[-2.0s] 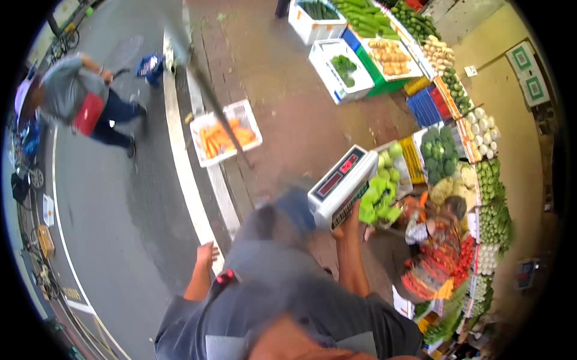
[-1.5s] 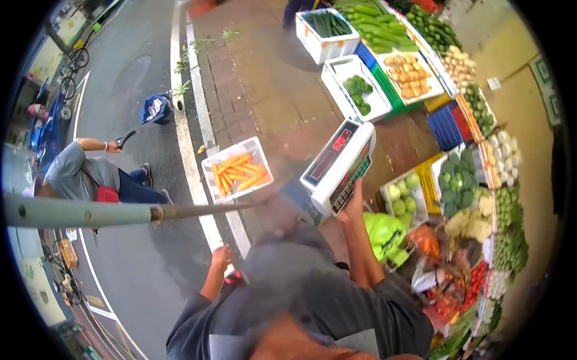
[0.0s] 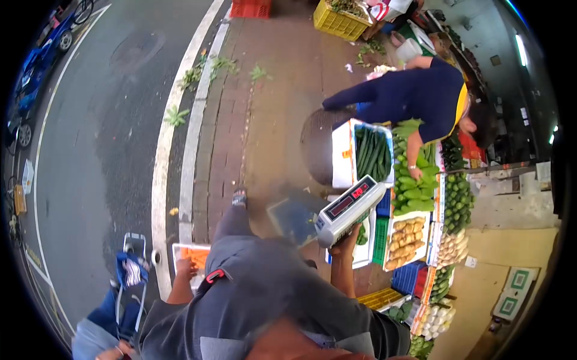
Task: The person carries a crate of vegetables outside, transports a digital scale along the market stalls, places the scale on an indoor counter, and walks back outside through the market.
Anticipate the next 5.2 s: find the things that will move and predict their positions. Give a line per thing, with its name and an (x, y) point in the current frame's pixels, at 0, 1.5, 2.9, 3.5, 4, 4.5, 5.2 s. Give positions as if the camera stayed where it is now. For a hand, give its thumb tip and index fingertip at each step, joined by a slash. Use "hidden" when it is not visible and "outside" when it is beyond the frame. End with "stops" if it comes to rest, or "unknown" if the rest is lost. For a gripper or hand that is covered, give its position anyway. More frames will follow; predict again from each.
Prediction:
digital platform scale with grey display head: (348, 211) (352, 18) (396, 16) (413, 29) (429, 41) (445, 50) (451, 57)
left hand: (192, 257)/(195, 260) outside outside (384, 13)/(382, 14) (410, 25)/(408, 26) (427, 38)/(425, 37) (485, 55)/(486, 59)
right hand: (362, 225)/(347, 215) (358, 19)/(350, 19) (400, 16)/(397, 18) (417, 29)/(413, 31) (430, 40)/(426, 41) (447, 48)/(443, 49) (450, 54)/(449, 55)

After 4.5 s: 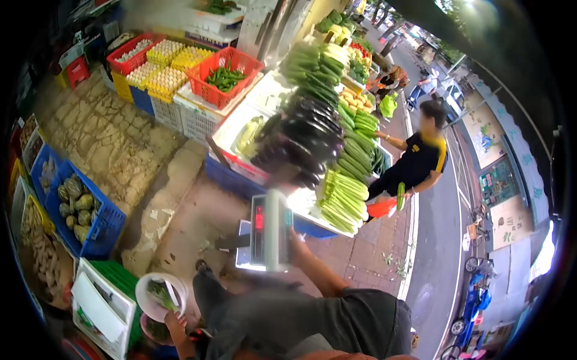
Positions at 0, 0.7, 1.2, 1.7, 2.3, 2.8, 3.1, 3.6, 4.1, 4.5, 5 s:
digital platform scale with grey display head: (269, 231) (239, 209) (242, 205) (249, 206) (240, 225) (245, 200) (227, 183) (157, 119) (126, 81) (103, 71) (90, 64)
left hand: (169, 309)/(174, 312) (285, 57)/(291, 52) (315, 46)/(318, 40) (329, 48)/(333, 45) (343, 124)/(377, 149) (241, 100)/(253, 105) (132, 167)/(136, 171) (81, 210)/(81, 213) (61, 171)/(64, 175) (64, 193)/(67, 195) (40, 148)/(41, 150)
right hand: (291, 228)/(277, 236) (262, 211)/(246, 216) (262, 209)/(251, 212) (270, 210)/(261, 215) (273, 206)/(256, 213) (265, 202)/(251, 209) (244, 181)/(230, 185) (164, 115)/(155, 127) (130, 77)/(123, 86) (106, 65)/(103, 75) (92, 58)/(90, 65)

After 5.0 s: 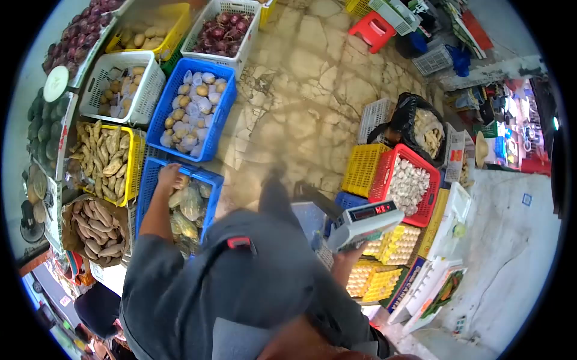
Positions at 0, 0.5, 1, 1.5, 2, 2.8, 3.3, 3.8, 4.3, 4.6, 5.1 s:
digital platform scale with grey display head: (363, 225) (393, 106) (387, 20) outside outside outside outside outside outside stops
left hand: (178, 167)/(180, 167) (207, 113)/(208, 119) outside outside outside outside outside outside outside outside outside
right hand: (370, 240)/(360, 226) (404, 109)/(390, 102) (395, 20)/(384, 20) outside outside outside outside outside outside stops

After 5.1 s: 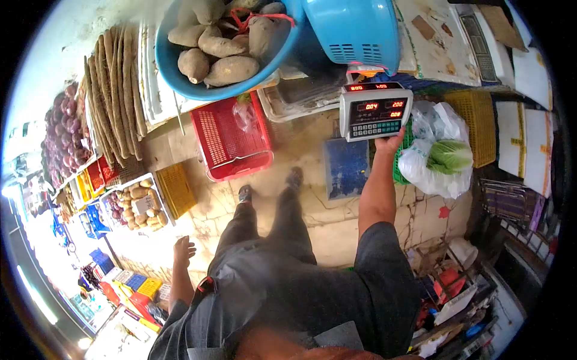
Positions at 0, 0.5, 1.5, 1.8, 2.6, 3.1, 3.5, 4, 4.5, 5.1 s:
left hand: (187, 238)/(188, 237) (188, 242)/(191, 242) (200, 290)/(203, 287) (219, 294)/(221, 292) (183, 303)/(184, 302) (134, 303)/(135, 302) (117, 298)/(118, 296) (107, 296)/(108, 295) (97, 286)/(98, 285) (91, 277)/(92, 276)
right hand: (405, 127)/(396, 115) (397, 135)/(389, 134) (168, 279)/(171, 278) (157, 279)/(160, 276) (131, 282)/(132, 278) (111, 287)/(114, 283) (99, 282)/(101, 280) (96, 278)/(97, 276) (86, 271)/(87, 270) (81, 261)/(82, 259)

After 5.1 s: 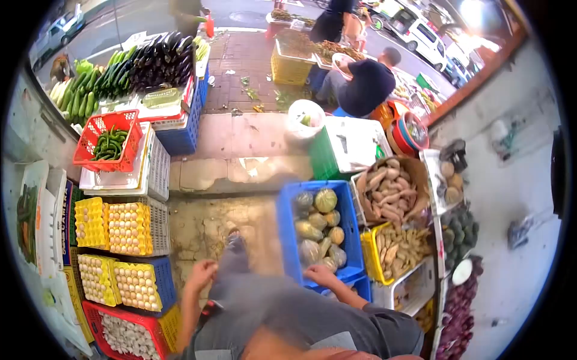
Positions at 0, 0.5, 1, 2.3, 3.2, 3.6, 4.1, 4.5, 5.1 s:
left hand: (217, 273)/(216, 270) (184, 102)/(182, 101) (119, 13)/(113, 14) (265, 26)/(265, 27) (264, 3)/(264, 4) outside outside (202, 12)/(201, 14) (185, 15)/(187, 15)
right hand: (304, 275)/(305, 276) (289, 164)/(289, 169) (299, 90)/(302, 91) (250, 1)/(248, 4) outside outside outside outside outside/(179, 0)

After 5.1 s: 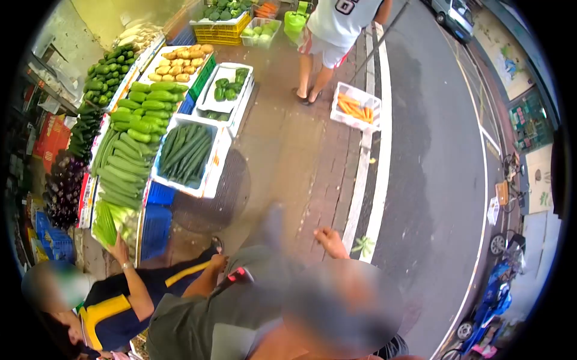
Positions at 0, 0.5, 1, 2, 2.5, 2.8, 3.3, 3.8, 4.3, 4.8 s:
left hand: (227, 250)/(228, 253) (259, 122)/(259, 125) (284, 83)/(285, 86) outside outside outside outside outside outside outside
right hand: (318, 226)/(319, 230) (356, 156)/(355, 162) (375, 78)/(373, 82) (366, 28)/(365, 31) (367, 25)/(365, 27) (369, 25)/(368, 26) (374, 12)/(374, 13) (371, 2)/(371, 4) outside outside

